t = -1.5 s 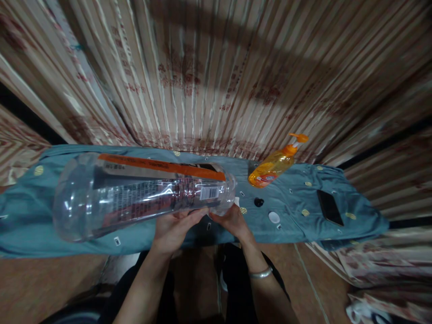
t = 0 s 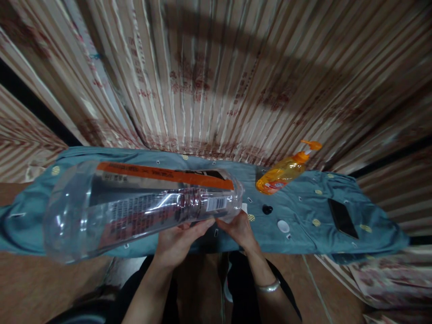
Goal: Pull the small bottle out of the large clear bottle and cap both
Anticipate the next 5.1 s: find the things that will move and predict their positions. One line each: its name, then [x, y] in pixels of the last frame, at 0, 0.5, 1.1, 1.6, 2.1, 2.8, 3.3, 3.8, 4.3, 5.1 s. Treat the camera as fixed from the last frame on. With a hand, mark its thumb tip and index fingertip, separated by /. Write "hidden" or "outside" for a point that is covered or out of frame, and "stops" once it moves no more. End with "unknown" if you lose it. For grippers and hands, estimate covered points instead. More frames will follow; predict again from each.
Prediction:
large clear bottle with orange-striped label: [144, 207] [149, 204] [149, 203] [149, 203] [148, 204] [151, 201] [148, 204] [145, 207] stops
left hand: [212, 217]/[203, 218] [211, 216]/[201, 218] [210, 215]/[206, 215] [211, 215]/[204, 217] [213, 213]/[202, 212] [211, 211]/[205, 203] [211, 212]/[204, 211] [212, 211]/[203, 216] stops

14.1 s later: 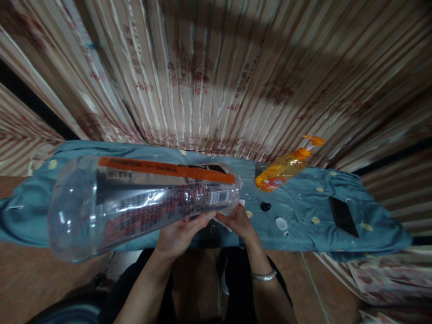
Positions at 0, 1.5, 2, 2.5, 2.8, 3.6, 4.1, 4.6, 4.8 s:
large clear bottle with orange-striped label: [144, 203] [146, 203] [147, 203] [148, 202] [155, 201] stops
right hand: [214, 213]/[215, 202] [213, 214]/[216, 202] [213, 215]/[216, 203] [216, 213]/[225, 184] [218, 214]/[220, 199] [215, 213]/[217, 203] stops

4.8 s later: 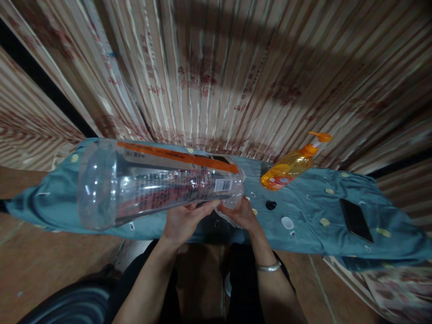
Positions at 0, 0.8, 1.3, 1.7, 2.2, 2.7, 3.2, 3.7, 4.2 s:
left hand: [217, 200]/[207, 203] [216, 200]/[207, 202] [217, 201]/[206, 204] [214, 201]/[206, 197] [215, 199]/[206, 200] [217, 200]/[207, 199] [215, 199]/[206, 200] [213, 198]/[206, 196] [214, 198]/[208, 195]
right hand: [218, 205]/[221, 197] [218, 206]/[220, 197] [218, 206]/[220, 196] [217, 206]/[220, 195] [218, 205]/[220, 193] [218, 205]/[220, 195] [218, 204]/[223, 187] [218, 205]/[219, 194] [218, 205]/[219, 195]

